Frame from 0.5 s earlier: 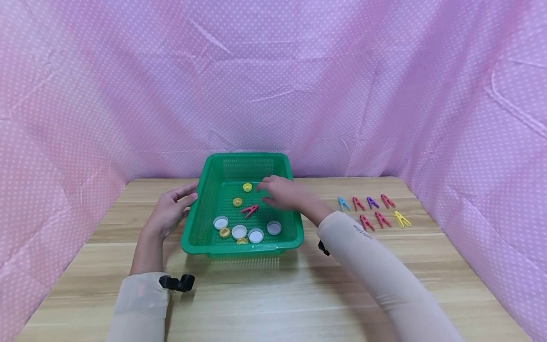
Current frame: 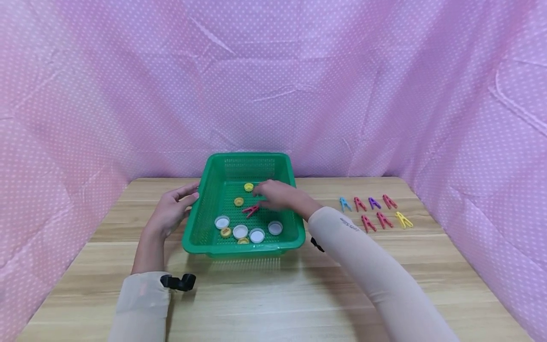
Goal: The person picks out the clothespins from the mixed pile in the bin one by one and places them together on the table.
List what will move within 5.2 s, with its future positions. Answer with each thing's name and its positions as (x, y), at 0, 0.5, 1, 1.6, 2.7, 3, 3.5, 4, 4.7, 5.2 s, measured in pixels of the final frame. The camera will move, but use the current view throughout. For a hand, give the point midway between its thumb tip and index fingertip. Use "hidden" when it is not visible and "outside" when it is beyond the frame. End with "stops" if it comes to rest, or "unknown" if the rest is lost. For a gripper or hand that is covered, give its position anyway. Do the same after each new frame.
red clothespin: (252, 210) (252, 210) (252, 210) (255, 210) (256, 210) (256, 211) (255, 211) (255, 208) (262, 195) (285, 188)
right hand: (251, 202) (249, 212) (247, 215) (250, 219) (253, 216) (254, 218) (254, 217) (253, 214) (259, 198) (282, 193)

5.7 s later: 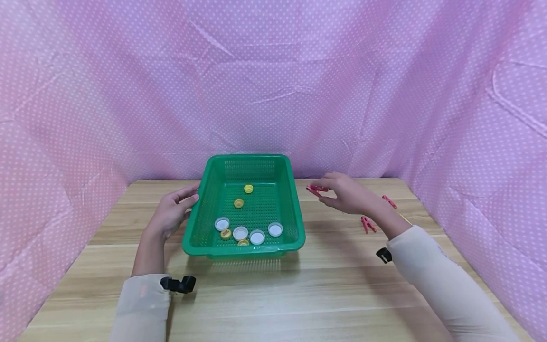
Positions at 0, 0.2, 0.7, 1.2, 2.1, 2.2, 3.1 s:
red clothespin: (315, 190) (326, 194) (345, 207) (350, 219) stops
right hand: (314, 196) (324, 199) (342, 211) (346, 223) (346, 228) stops

